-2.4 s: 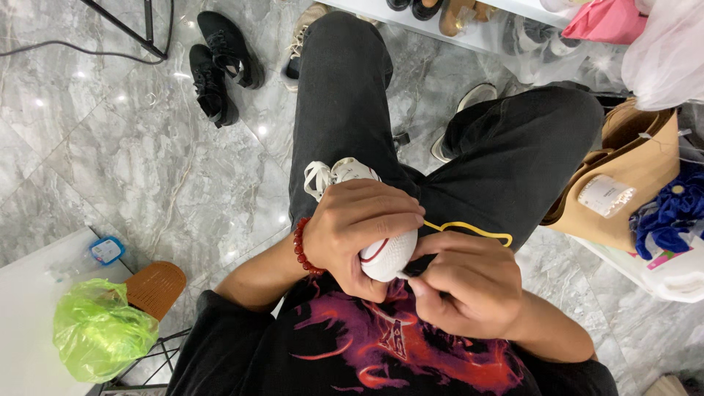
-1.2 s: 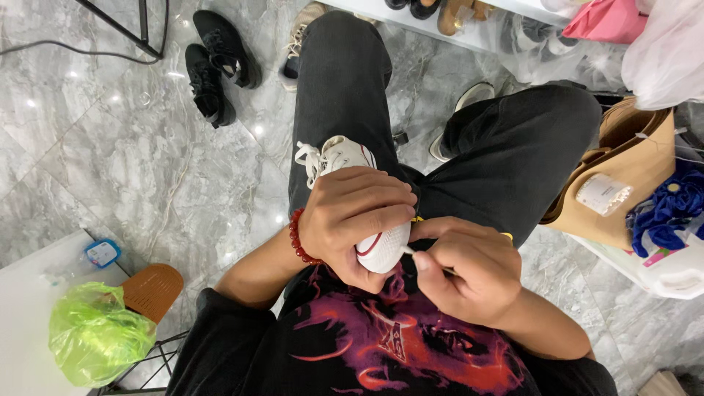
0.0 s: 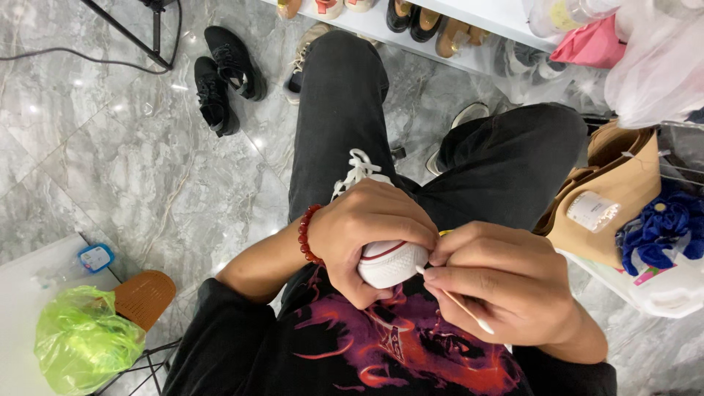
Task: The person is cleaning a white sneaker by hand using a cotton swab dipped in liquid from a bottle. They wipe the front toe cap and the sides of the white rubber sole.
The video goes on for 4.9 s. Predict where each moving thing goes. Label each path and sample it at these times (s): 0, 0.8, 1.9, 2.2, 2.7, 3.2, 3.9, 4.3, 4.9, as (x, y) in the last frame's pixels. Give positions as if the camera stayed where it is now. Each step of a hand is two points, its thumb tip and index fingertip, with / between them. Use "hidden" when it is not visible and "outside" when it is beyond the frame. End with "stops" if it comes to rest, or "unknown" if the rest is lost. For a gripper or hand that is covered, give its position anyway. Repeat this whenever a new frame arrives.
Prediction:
white canvas sneaker: (381, 225) (345, 180) (344, 181) (342, 185) (340, 188) stops
wooden cotton swab: (454, 299) (435, 208) (429, 238) (437, 233) (423, 252) (417, 263) (422, 248) (418, 250) (425, 245)
left hand: (386, 294)/(425, 248) (389, 216)/(388, 171) (390, 223)/(384, 174) (380, 242)/(385, 193) (389, 238)/(386, 200) (393, 238)/(382, 199) (387, 232)/(381, 197) (385, 232)/(379, 198) (376, 242)/(377, 205)
right hand: (430, 276)/(439, 267) (408, 202)/(409, 198) (398, 235)/(404, 226) (413, 230)/(417, 220) (396, 240)/(398, 232) (388, 244)/(393, 236) (391, 234)/(394, 227) (390, 232)/(394, 224) (397, 236)/(401, 230)

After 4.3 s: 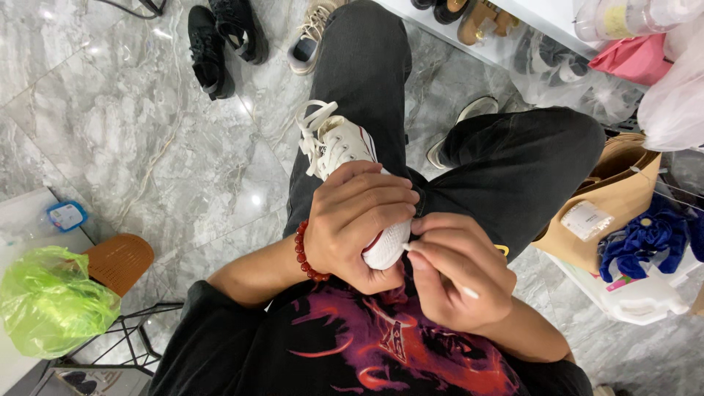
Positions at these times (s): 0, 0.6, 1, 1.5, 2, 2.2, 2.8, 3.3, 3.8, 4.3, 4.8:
wooden cotton swab: (441, 271) (447, 265) (443, 268) (435, 277) (435, 269) (443, 268) (439, 272) (433, 272) (444, 256) (434, 265) (433, 258)
left hand: (404, 245)/(406, 209) (394, 254)/(403, 217) (403, 251)/(409, 211) (406, 246)/(410, 205) (411, 240)/(409, 199) (404, 238)/(408, 204) (403, 242)/(406, 208) (405, 242)/(402, 203) (403, 248)/(405, 214) (385, 259)/(395, 218) (383, 249)/(396, 216)
right hand: (410, 246)/(419, 239) (417, 250)/(424, 246) (411, 251)/(417, 249) (405, 253)/(415, 249) (407, 246)/(414, 243) (412, 244)/(416, 241) (408, 244)/(414, 242) (406, 249)/(411, 244) (417, 236)/(421, 233) (402, 254)/(407, 243) (402, 241)/(405, 237)

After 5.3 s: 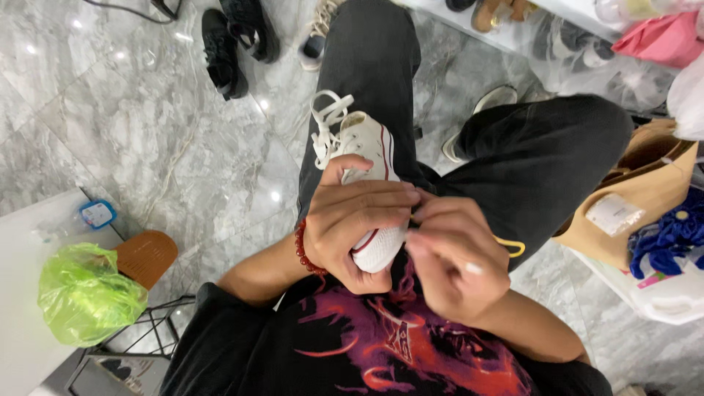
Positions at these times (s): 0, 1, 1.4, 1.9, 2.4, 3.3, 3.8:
wooden cotton swab: (442, 251) (444, 273) (448, 259) (446, 268) (442, 267) (443, 266) (450, 253)
left hand: (389, 249)/(400, 215) (399, 264)/(388, 237) (401, 256)/(393, 232) (399, 255)/(391, 232) (395, 252)/(389, 231) (394, 258)/(385, 236) (386, 276)/(371, 252)
right hand: (403, 236)/(411, 230) (416, 258)/(422, 254) (415, 246)/(423, 242) (413, 249)/(420, 245) (410, 249)/(417, 243) (412, 246)/(415, 239) (421, 241)/(425, 239)

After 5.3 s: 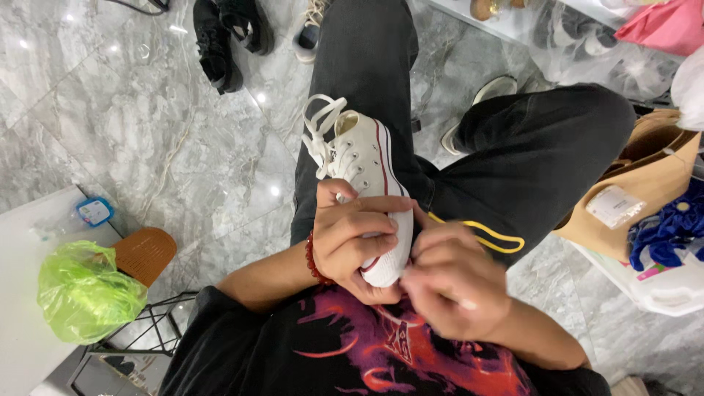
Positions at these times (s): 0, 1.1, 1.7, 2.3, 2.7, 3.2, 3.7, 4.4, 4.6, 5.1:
white canvas sneaker: (368, 194) (429, 268) (437, 266) (437, 295) (440, 292) (445, 295) (451, 290) (448, 286) (438, 298) (424, 310)
wooden cotton swab: (438, 288) (536, 312) (497, 333) (505, 320) (514, 306) (520, 317) (514, 306) (566, 277) (573, 308) (535, 327)
left hand: (403, 264)/(386, 243) (377, 327)/(400, 311) (360, 320)/(403, 289) (378, 256)/(438, 256) (407, 255)/(456, 250) (394, 253)/(447, 258) (393, 243)/(448, 249) (438, 271)/(471, 247) (459, 286)/(479, 269) (449, 286)/(486, 286)
right hand: (408, 260)/(415, 260) (494, 301)/(505, 291) (447, 310)/(464, 305) (460, 302)/(470, 299) (472, 302)/(487, 293) (474, 308)/(484, 303) (471, 299)/(482, 297) (526, 269)/(530, 269) (518, 305)/(535, 296) (479, 321)/(497, 311)

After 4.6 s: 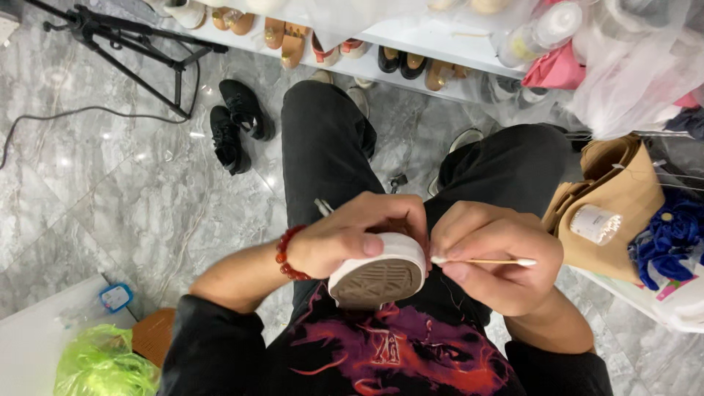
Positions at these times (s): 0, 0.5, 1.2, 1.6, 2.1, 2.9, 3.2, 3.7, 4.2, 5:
white canvas sneaker: (376, 270) (368, 283) (356, 249) (336, 271) (344, 270) (385, 271) (394, 263) (396, 251) stops
wooden cotton swab: (484, 261) (453, 278) (423, 188) (410, 248) (404, 280) (477, 268) (484, 283) (484, 260) (476, 249) (461, 257)
left hand: (374, 246)/(419, 250) (375, 252)/(422, 261) (362, 180)/(386, 160) (351, 238)/(368, 204) (350, 238)/(371, 211) (418, 224)/(424, 204) (434, 213)/(434, 195) (430, 172)/(438, 171) (423, 175)/(436, 171) (415, 178)/(418, 170)
right hand: (445, 268)/(453, 256) (413, 284)/(421, 271) (396, 190)/(401, 188) (380, 239)/(388, 231) (386, 269)/(394, 262) (436, 253)/(461, 265) (446, 259)/(473, 273) (449, 247)/(478, 257) (438, 235)/(469, 248) (428, 243)/(457, 256)

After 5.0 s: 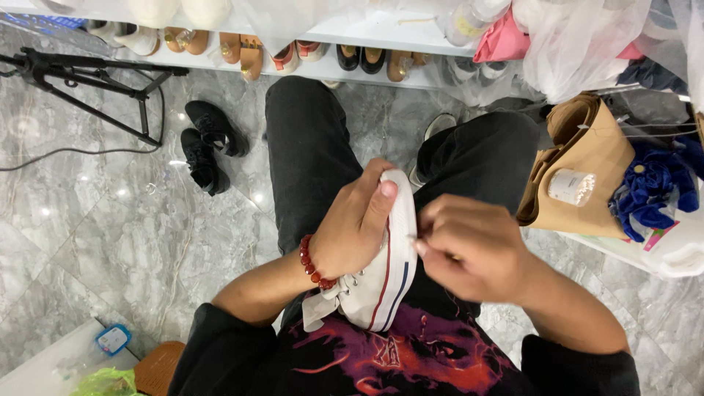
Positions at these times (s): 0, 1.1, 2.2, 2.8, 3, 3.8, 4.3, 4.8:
white canvas sneaker: (382, 255) (376, 253) (373, 255) (372, 255) (371, 255) (366, 253) stops
wooden cotton swab: (444, 252) (435, 288) (429, 274) (427, 273) (430, 282) (432, 266) (426, 252) (425, 256)
left hand: (386, 183)/(395, 176) (380, 198)/(379, 193) (369, 198)/(383, 193) (368, 196)/(388, 195) (365, 195)/(389, 196) (356, 183)/(388, 193) (353, 179)/(388, 192) (351, 178)/(387, 192)
right hand: (412, 243)/(440, 251) (410, 257)/(431, 276) (403, 259)/(433, 277) (398, 261)/(437, 276) (397, 269)/(443, 281) (402, 260)/(441, 271) (395, 250)/(436, 258) (394, 252)/(435, 258)

